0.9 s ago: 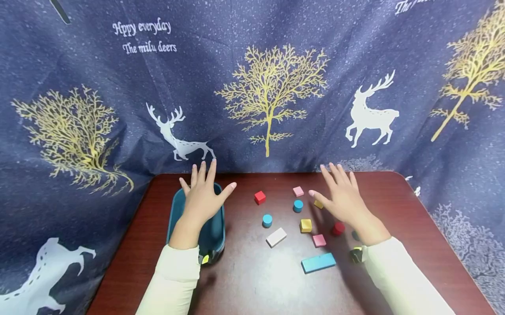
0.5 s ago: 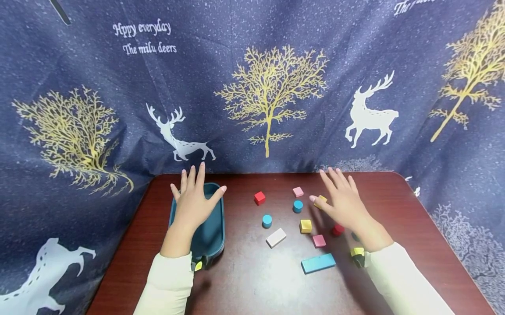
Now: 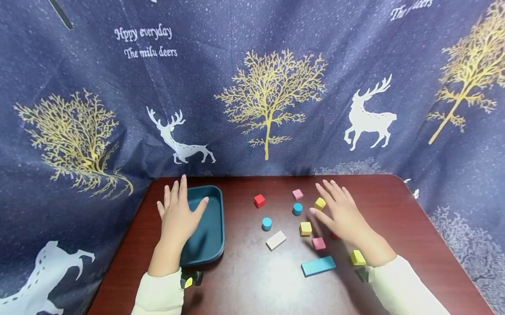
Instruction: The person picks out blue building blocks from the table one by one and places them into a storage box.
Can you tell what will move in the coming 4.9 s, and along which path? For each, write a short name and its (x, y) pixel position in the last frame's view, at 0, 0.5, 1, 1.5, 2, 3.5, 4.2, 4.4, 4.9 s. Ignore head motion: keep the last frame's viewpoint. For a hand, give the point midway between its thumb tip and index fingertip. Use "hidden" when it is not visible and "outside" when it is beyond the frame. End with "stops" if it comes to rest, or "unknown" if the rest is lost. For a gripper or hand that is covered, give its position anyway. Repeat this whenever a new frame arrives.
left hand: (193, 188) (182, 200) (172, 219) (169, 230) (168, 238) stops
right hand: (314, 199) (311, 210) (310, 224) (309, 241) (307, 254) (309, 270) (308, 271) (306, 269) (300, 265)

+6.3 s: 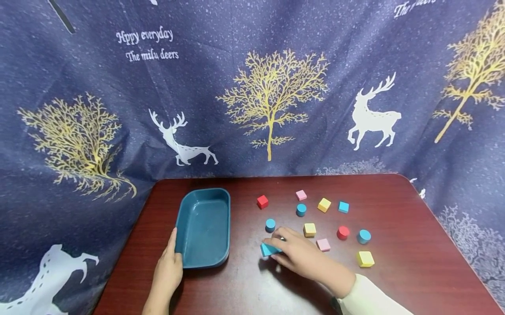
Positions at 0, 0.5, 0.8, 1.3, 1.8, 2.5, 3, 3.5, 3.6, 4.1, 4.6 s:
long blue rectangular block: (275, 249) (265, 247) (258, 245) (246, 238) (233, 236) (212, 237) (204, 236) (204, 237) (203, 238) (201, 241) (202, 243)
right hand: (267, 251) (257, 248) (250, 247) (238, 239) (225, 236) (204, 237) (197, 237) (195, 238) (194, 239) (193, 242) (195, 244)

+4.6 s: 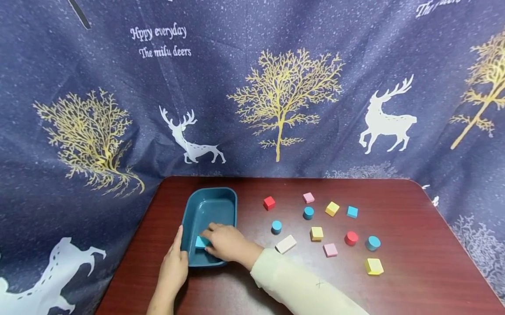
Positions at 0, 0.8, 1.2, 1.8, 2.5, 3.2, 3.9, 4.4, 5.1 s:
right hand: (201, 243) (206, 249) (206, 251) (202, 246) (197, 234) (207, 226) (230, 219) (253, 214) (283, 213)

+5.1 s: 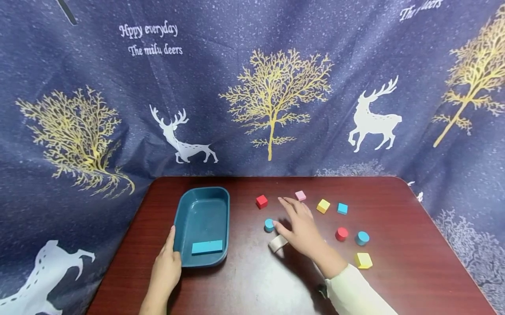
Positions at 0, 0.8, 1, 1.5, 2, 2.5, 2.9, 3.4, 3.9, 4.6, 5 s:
right hand: (275, 211) (305, 209) (312, 211) (326, 215) (342, 221) (350, 224) (353, 229) (356, 234) (359, 236) (359, 235) (359, 232)

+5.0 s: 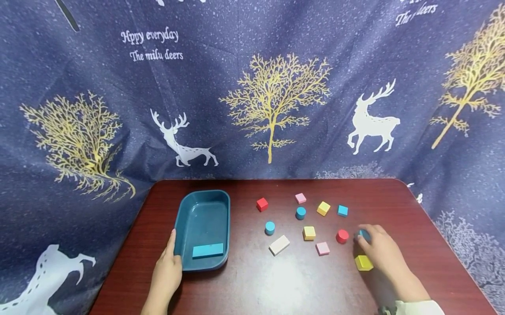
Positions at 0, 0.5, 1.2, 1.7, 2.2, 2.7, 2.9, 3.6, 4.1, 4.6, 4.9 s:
blue cylinder block: (365, 235) (365, 232) (356, 226) (348, 221) (339, 218) (332, 216) (329, 215) (319, 213) (311, 212) (303, 212) (296, 212)
right hand: (360, 234) (361, 229) (352, 225) (345, 220) (336, 217) (328, 216) (325, 215) (314, 214) (306, 213) (298, 213) (292, 213)

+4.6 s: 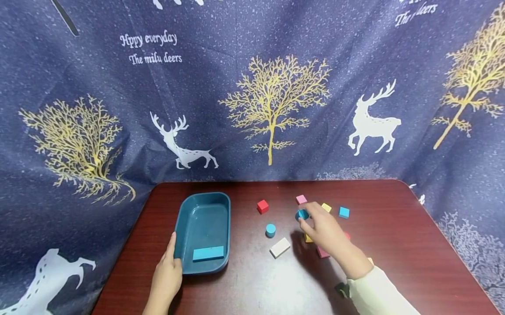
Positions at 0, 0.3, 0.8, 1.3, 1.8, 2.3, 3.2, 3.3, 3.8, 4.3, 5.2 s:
blue cylinder block: (304, 214) (297, 214) (285, 216) (273, 218) (262, 220) (251, 223) (226, 231) (223, 231) (217, 234) (214, 237) hidden
right hand: (299, 215) (292, 215) (280, 217) (268, 217) (257, 220) (245, 223) (221, 231) (218, 232) (212, 236) stops

